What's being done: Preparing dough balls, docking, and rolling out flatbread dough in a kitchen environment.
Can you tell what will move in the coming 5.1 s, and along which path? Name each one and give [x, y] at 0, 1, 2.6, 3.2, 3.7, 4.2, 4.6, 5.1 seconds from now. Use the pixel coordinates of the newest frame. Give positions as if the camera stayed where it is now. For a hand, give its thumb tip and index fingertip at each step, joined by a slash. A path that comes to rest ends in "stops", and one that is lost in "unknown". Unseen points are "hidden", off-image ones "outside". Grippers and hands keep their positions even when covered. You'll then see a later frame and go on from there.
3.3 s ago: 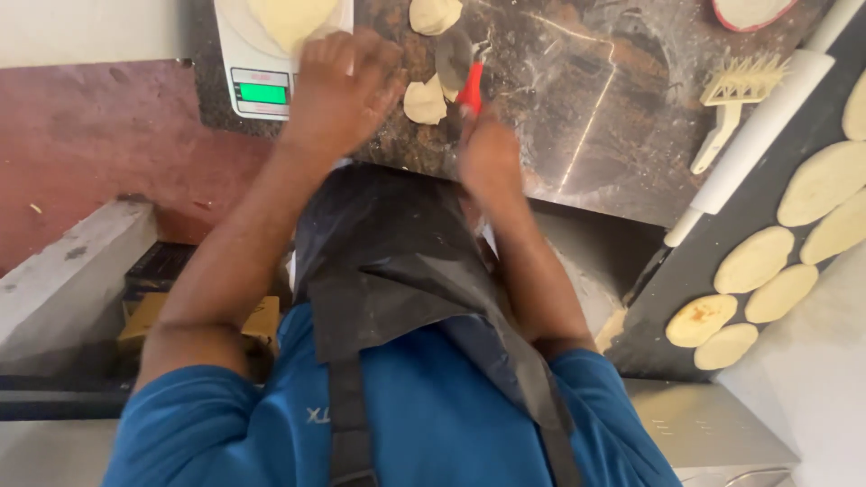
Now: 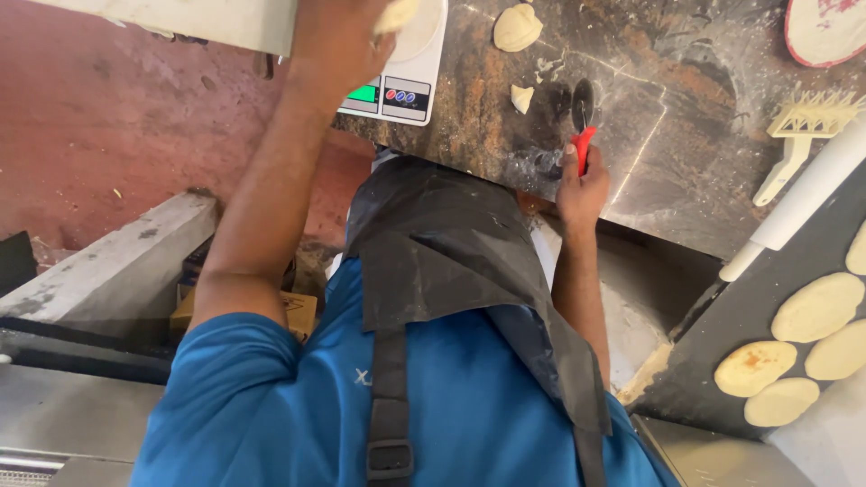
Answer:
red-handled pizza cutter: [583, 129] [540, 67] [574, 121] [574, 121] [570, 118] [559, 154] [540, 105] [516, 87]
palm-sized dough portion: [395, 14] [378, 41] hidden [374, 49] stops
left hand: [390, 37]/outside [501, 134]/[491, 103] unknown
right hand: [570, 147]/[573, 144] [546, 95]/[548, 107] [515, 103]/[520, 81] [507, 136]/[511, 115] [559, 135]/[582, 109] [570, 170]/[565, 163] [552, 130]/[548, 132] [530, 108]/[535, 111]

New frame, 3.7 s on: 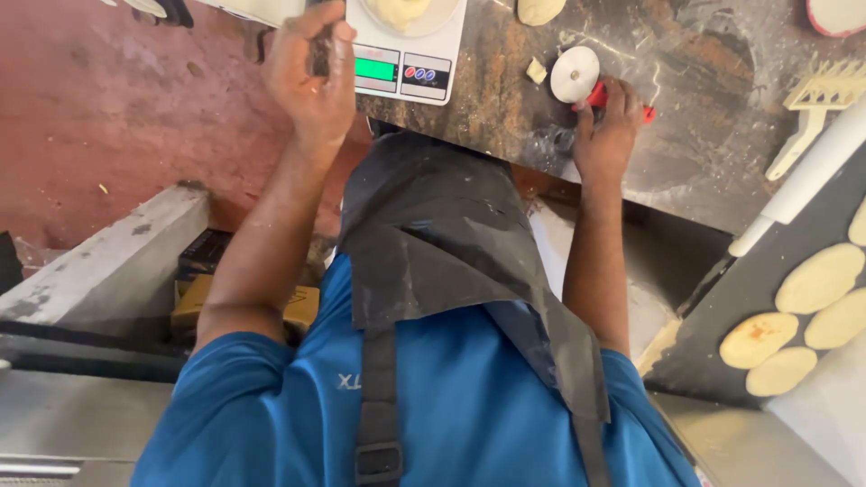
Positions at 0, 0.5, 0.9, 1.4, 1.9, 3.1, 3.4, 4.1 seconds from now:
red-handled pizza cutter: [595, 87] [583, 126] [568, 73] [545, 55] [577, 99] [556, 72] [599, 99] [604, 148]
small dough scrap: [536, 70] [536, 70] [536, 70] [536, 70] [536, 70] [507, 42] [501, 14] [578, 82]
left hand: [352, 31]/[343, 12] [528, 96]/[531, 44] [522, 96]/[510, 51] [519, 94]/[502, 48] [526, 98]/[511, 56] [528, 84]/[511, 30] [508, 60]/[498, 8] [569, 111]/[578, 74]
right hand: [583, 105]/[608, 77] [594, 142]/[587, 134] [579, 99]/[573, 103] [557, 76]/[559, 81] [589, 112]/[587, 102] [571, 93]/[548, 95] [603, 122]/[587, 117] [606, 170]/[601, 161]

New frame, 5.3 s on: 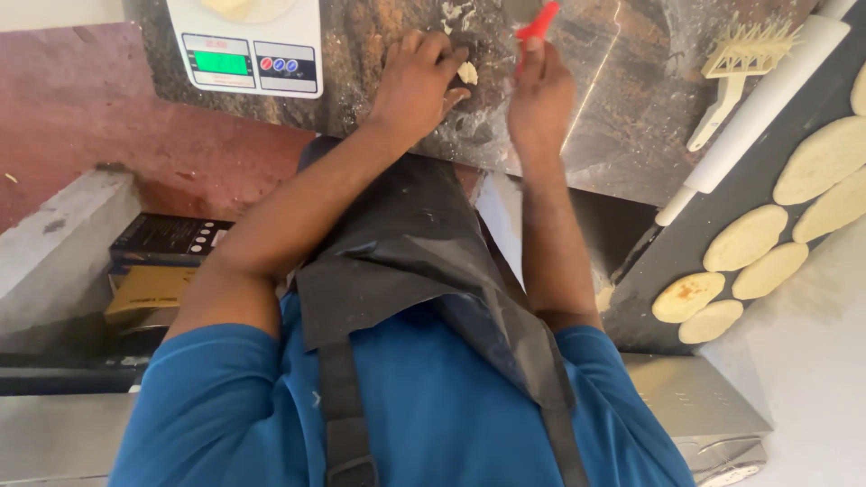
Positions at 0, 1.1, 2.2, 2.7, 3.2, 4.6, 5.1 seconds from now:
red-handled pizza cutter: [534, 20] [523, 86] outside outside stops
palm-sized dough portion: [233, 5] [233, 5] [233, 5] outside outside [376, 153] [340, 188]
small dough scrap: [467, 73] [467, 73] [467, 73] [453, 31] [470, 75] hidden hidden
left hand: [465, 94]/[463, 55] [356, 73]/[317, 31] outside [285, 15]/outside outside [319, 112]/[388, 111] [281, 157]/[331, 146]
right hand: [531, 45]/[519, 52] [526, 113]/[537, 100] outside [442, 39]/[452, 22] [464, 86]/[478, 68] unknown

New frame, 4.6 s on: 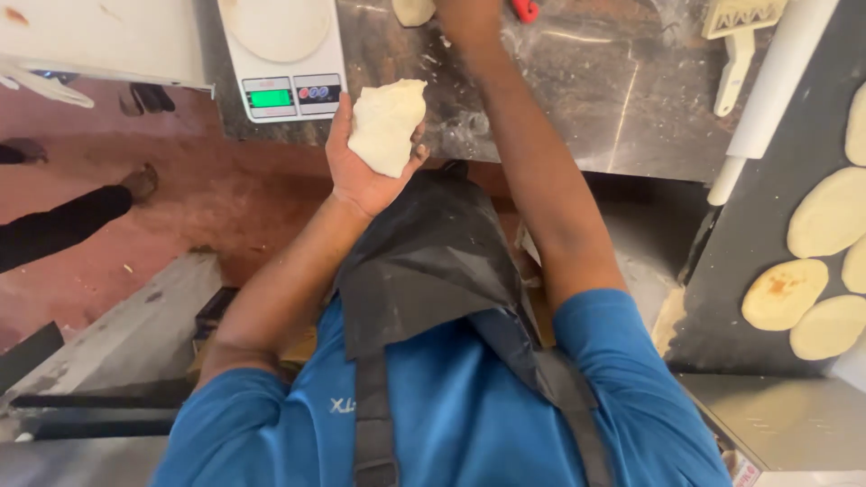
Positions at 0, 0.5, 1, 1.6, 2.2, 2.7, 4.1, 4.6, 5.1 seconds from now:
palm-sized dough portion: [387, 124] [361, 159] [330, 115] [411, 85] [559, 168] [667, 211] [579, 87] stops
left hand: [339, 100]/[396, 94] [313, 144]/[352, 130] [270, 79]/[314, 73] [368, 39]/[414, 39] [607, 205]/[628, 126] [704, 247]/[704, 198] outside unknown

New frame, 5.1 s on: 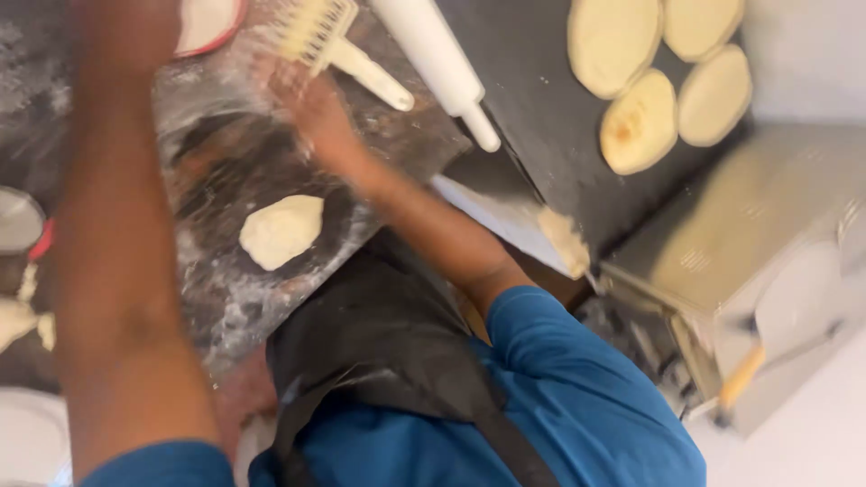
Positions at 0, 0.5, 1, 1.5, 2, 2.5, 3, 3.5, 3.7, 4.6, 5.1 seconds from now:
palm-sized dough portion: [281, 231] [295, 223] [313, 177] [335, 241] [339, 300] [371, 337] [432, 389] [492, 401] [490, 397] outside outside
left hand: [182, 7]/outside [155, 224]/[161, 204] [246, 223]/[251, 200] [322, 238]/[320, 217] [280, 323]/[309, 279] [329, 318]/[352, 311] [411, 352]/[423, 353] [507, 401]/[502, 392] [511, 411]/[500, 395] outside/[575, 478] outside/[544, 481]
right hand: [267, 101]/[255, 68] [278, 258]/[268, 218] [343, 152]/[323, 145] [352, 234]/[338, 222] [364, 247]/[351, 246] [439, 305]/[390, 312] [486, 394]/[442, 375] [538, 385]/[508, 367] [519, 371]/[491, 360] outside outside

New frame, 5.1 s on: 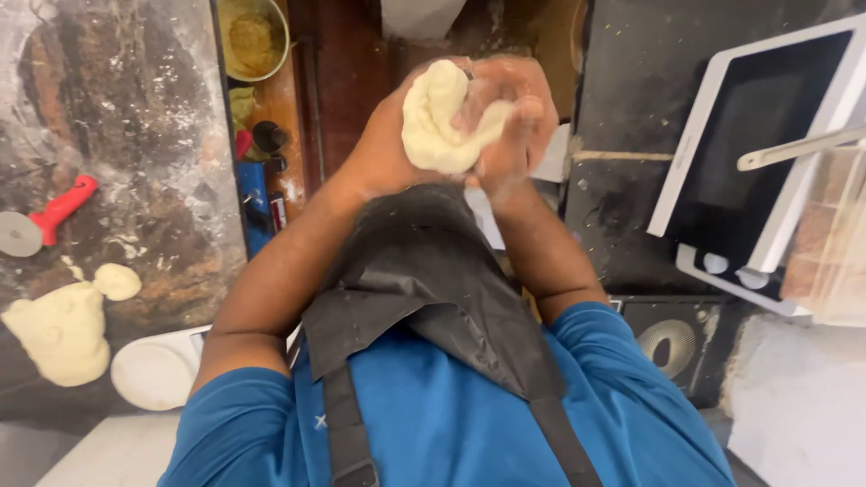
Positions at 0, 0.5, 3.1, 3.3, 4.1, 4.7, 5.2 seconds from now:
palm-sized dough portion: [447, 119] [420, 190] [491, 64] [495, 43] outside [289, 134] [208, 169]
left hand: [475, 187]/[467, 79] [433, 201]/[454, 151] [491, 81]/[498, 58] [501, 59]/[506, 34] [517, 31]/outside [296, 193]/[187, 143] [155, 155]/[201, 135]
right hand: [531, 125]/[491, 71] [402, 148]/[386, 114] outside outside outside [265, 73]/[265, 109] [146, 153]/[152, 142]

